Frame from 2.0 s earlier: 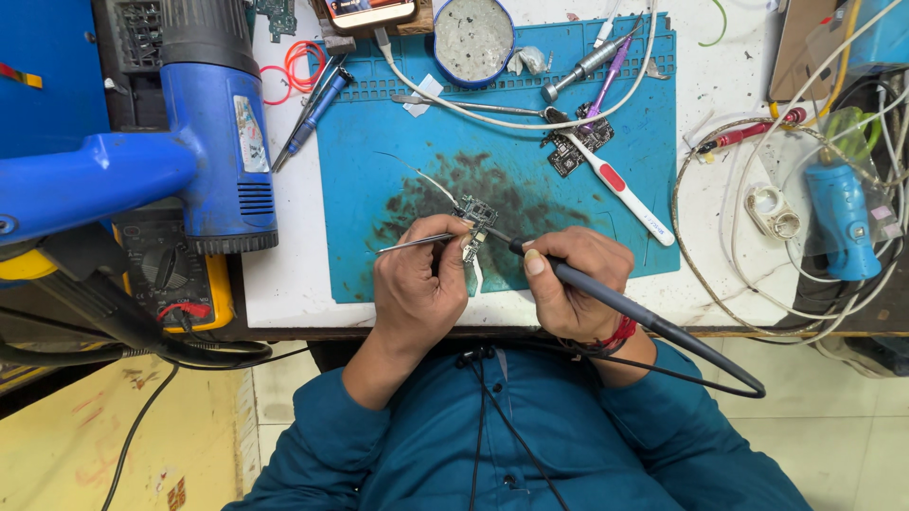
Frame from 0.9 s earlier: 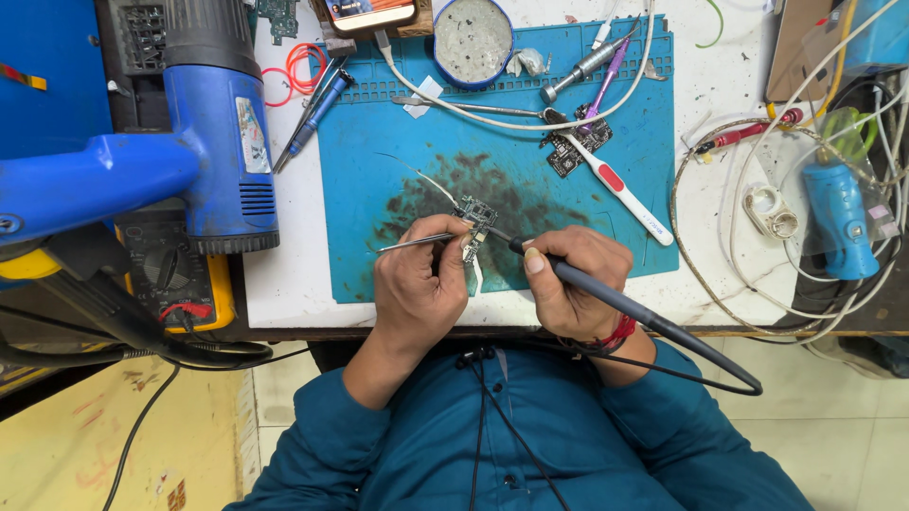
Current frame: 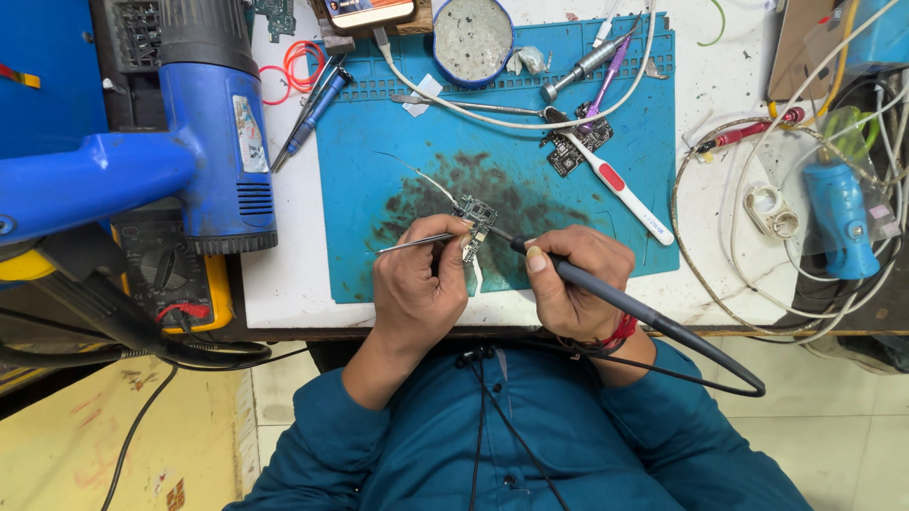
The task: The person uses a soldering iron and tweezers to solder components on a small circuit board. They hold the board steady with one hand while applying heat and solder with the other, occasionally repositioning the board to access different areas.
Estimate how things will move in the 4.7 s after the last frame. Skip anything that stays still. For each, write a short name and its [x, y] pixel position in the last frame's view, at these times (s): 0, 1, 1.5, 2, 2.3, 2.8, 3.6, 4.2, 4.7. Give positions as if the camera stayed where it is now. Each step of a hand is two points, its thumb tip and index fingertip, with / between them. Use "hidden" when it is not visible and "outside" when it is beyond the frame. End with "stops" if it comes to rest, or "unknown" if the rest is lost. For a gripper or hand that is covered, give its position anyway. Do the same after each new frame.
gray soldering iron: [605, 292] [603, 290] [603, 289] [601, 289] [569, 283] [527, 271] [607, 284] stops
metal tweezers: [420, 241] [420, 241] [420, 241] [420, 241] [395, 250] [400, 247] [426, 259] stops
small green circuit board with white wires: [473, 226] [473, 225] [473, 225] [473, 226] [472, 228] [478, 231] [490, 236] stops
left hand: [462, 235]/[462, 229] [461, 234]/[461, 226] [461, 233]/[461, 227] [460, 235]/[460, 230] [450, 234]/[442, 223] [453, 238]/[445, 225] [470, 234]/[466, 228] stops
right hand: [533, 247]/[537, 247] [530, 245]/[536, 246] [529, 245]/[534, 244] [531, 245]/[534, 242] [524, 235]/[527, 216] [496, 238]/[500, 203] [537, 237]/[542, 240] stops

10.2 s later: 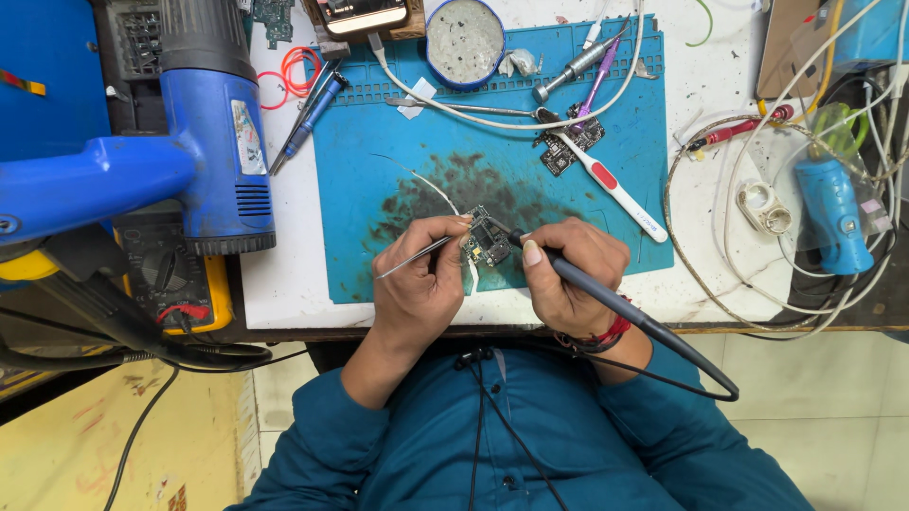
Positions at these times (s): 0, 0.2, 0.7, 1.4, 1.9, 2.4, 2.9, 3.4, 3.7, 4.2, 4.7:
gray soldering iron: [596, 290] [596, 290] [596, 291] [596, 291] [597, 291] [597, 291] [597, 292] [586, 288] [515, 268] [513, 261] [526, 257]
metal tweezers: [420, 253] [420, 253] [421, 254] [420, 253] [420, 253] [420, 252] [421, 254] [414, 246] [398, 239] [379, 235] [371, 232]
small green circuit board with white wires: [486, 237] [486, 236] [486, 237] [486, 236] [486, 237] [487, 237] [487, 237] [484, 236] [479, 238] [470, 235] [465, 232]
left hand: [462, 233]/[457, 225] [462, 232]/[457, 226] [462, 232]/[457, 226] [463, 232]/[458, 226] [463, 232]/[458, 224] [463, 232]/[458, 224] [462, 233]/[458, 226] [456, 232]/[451, 223] [450, 228]/[445, 218] [427, 227]/[416, 214] [421, 223]/[410, 210]
right hand: [529, 239]/[532, 243] [528, 241]/[533, 244] [529, 240]/[534, 243] [530, 240]/[534, 243] [530, 240]/[534, 243] [530, 240]/[533, 244] [530, 241]/[532, 244] [530, 237]/[534, 221] [490, 268]/[487, 216] [472, 266]/[488, 206] [482, 248]/[511, 190]

